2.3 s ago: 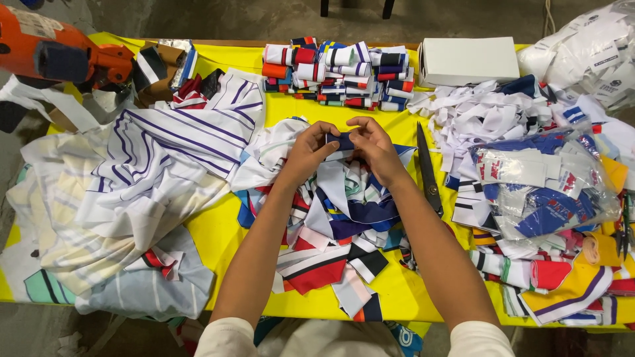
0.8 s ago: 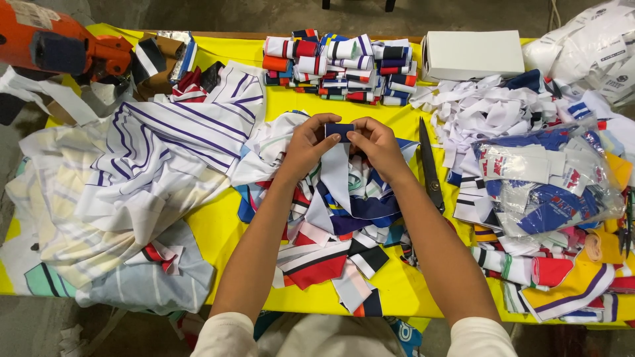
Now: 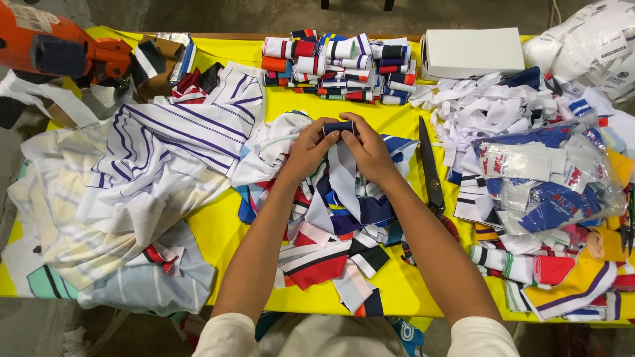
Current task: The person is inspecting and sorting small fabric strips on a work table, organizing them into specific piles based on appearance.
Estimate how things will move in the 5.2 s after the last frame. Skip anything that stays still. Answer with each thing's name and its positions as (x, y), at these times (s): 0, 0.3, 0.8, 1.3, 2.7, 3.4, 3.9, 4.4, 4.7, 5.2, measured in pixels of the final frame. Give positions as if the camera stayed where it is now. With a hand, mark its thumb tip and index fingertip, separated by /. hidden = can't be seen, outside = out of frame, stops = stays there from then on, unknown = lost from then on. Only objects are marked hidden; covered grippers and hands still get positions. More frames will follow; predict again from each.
navy and white fabric strip: (338, 136) (352, 126) (397, 106) (407, 106) (341, 133) (340, 142) (342, 131) (310, 112) (303, 112) (320, 115)
left hand: (333, 132)/(341, 125) (347, 153)/(339, 115) (345, 144)/(345, 113) (348, 169)/(358, 160) (336, 137)/(339, 131) (335, 142)/(339, 129) (336, 137)/(337, 125) (269, 107)/(267, 101) (253, 111)/(247, 109) (312, 118)/(309, 107)
right hand: (346, 131)/(340, 115) (360, 119)/(362, 118) (407, 98)/(411, 97) (462, 74)/(466, 75) (348, 140)/(346, 130) (356, 132)/(346, 125) (346, 135)/(350, 113) (358, 130)/(353, 139) (370, 117)/(369, 130) (353, 125)/(358, 104)

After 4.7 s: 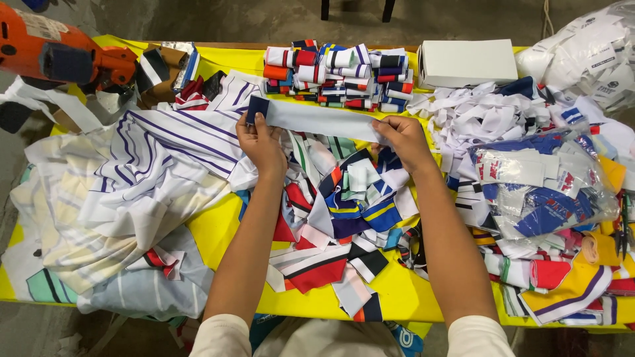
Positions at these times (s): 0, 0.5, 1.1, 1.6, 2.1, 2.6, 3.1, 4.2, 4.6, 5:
navy and white fabric strip: (306, 118) (322, 121) (346, 139) (343, 141) (342, 138) (341, 141) (344, 141) (292, 118) (275, 117) (342, 137)
left hand: (256, 117)/(250, 115) (314, 123)/(311, 113) (343, 147)/(344, 133) (342, 147)/(342, 134) (341, 140)/(342, 133) (341, 140)/(342, 134) (345, 141)/(344, 133) (241, 107)/(240, 106) (238, 106)/(236, 107) (340, 135)/(339, 126)
right hand: (370, 123)/(370, 136) (354, 131)/(359, 110) (355, 145)/(348, 131) (354, 138)/(345, 126) (348, 145)/(345, 135) (346, 149)/(345, 139) (344, 151)/(342, 137) (354, 136)/(356, 134) (380, 127)/(377, 125) (347, 150)/(345, 144)

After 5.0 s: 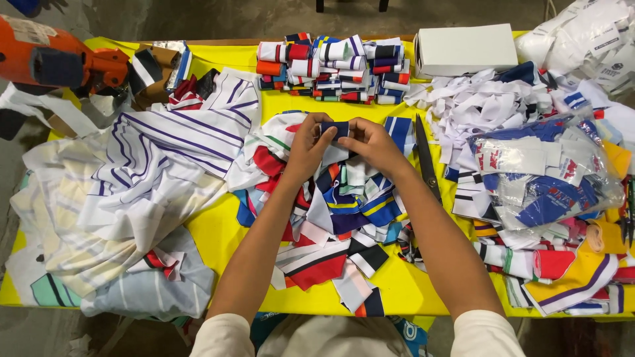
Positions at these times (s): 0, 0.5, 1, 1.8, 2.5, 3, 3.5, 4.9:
navy and white fabric strip: (334, 131) (339, 129) (340, 136) (350, 123) (446, 61) (336, 127) (350, 115) (360, 129)
left hand: (332, 129)/(331, 120) (338, 137)/(339, 125) (322, 141)/(334, 122) (345, 137)/(341, 113) (336, 126)/(337, 109) (337, 131)/(339, 119) (347, 122)/(356, 104) (357, 138)/(361, 114)
right hand: (339, 144)/(338, 138) (344, 137)/(341, 127) (354, 138)/(344, 124) (350, 121)/(349, 120) (451, 64)/(459, 55) (351, 123)/(338, 105) (361, 121)/(352, 100) (363, 140)/(367, 83)

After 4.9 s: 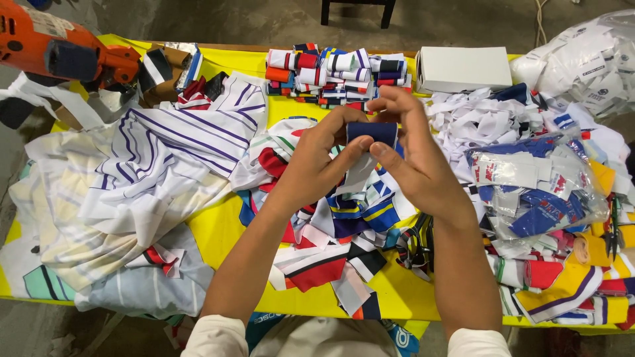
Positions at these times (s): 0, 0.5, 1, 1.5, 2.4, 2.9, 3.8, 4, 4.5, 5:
navy and white fabric strip: (371, 135) (369, 136) (378, 134) (376, 146) (379, 137) (370, 132) (367, 122) (371, 123) (372, 135) (370, 131)
left hand: (368, 143)/(372, 121) (367, 142)/(370, 117) (370, 153)/(370, 120) (364, 166)/(378, 129) (367, 155)/(375, 109) (373, 139)/(361, 84) (354, 129)/(358, 104) (368, 140)/(367, 107) (360, 133)/(372, 119) (368, 140)/(367, 109)
right hand: (375, 145)/(380, 93) (376, 149)/(373, 112) (389, 142)/(383, 119) (388, 151)/(380, 134) (390, 136)/(382, 115) (367, 135)/(367, 112) (374, 136)/(379, 109) (377, 132)/(379, 112) (390, 142)/(381, 116) (379, 139)/(373, 117)

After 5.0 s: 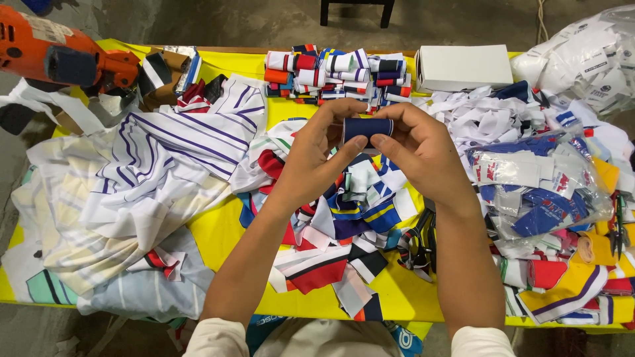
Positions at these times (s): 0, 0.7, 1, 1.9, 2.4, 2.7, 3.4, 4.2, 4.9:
navy and white fabric strip: (367, 132) (359, 132) (363, 131) (364, 139) (352, 151) (358, 143) (415, 109) (369, 53) (298, 54)
left hand: (364, 140)/(364, 110) (359, 135)/(358, 117) (363, 139)/(362, 120) (361, 138)/(365, 128) (345, 137)/(367, 138) (353, 137)/(366, 131) (348, 145)/(352, 134) (351, 146)/(354, 142) (350, 144)/(353, 143)
right hand: (376, 139)/(370, 118) (368, 150)/(364, 126) (374, 138)/(369, 122) (377, 137)/(376, 132) (370, 154)/(370, 141) (373, 151)/(370, 135) (423, 111)/(436, 99) (377, 50)/(387, 54) (306, 47)/(316, 48)

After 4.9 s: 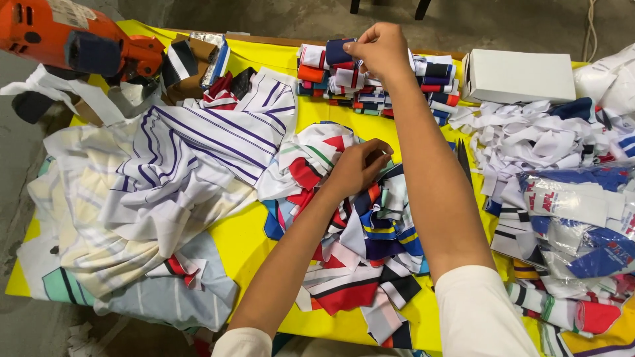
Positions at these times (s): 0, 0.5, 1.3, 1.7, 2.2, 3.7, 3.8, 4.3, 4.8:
navy and white fabric strip: (340, 52) (347, 67) (354, 73) stops
navy, orange and white fabric strip: hidden hidden (369, 185) (399, 158) (459, 119) (411, 186) (414, 184) (416, 183) (418, 187)
left hand: (388, 156)/(391, 155) (389, 156)/(392, 154) (316, 98)/(326, 95) (386, 167)/(393, 128) (341, 132)/(342, 121) (410, 205)/(421, 165) (408, 194)/(410, 173) (423, 185)/(420, 158) (417, 186)/(414, 175)
right hand: (348, 43)/(359, 46) (352, 62)/(363, 62) (376, 185)/(367, 168) (400, 155)/(396, 149) (540, 106)/(519, 106) (436, 176)/(418, 175) (441, 175)/(423, 175) (439, 178)/(421, 180) (432, 192)/(424, 183)

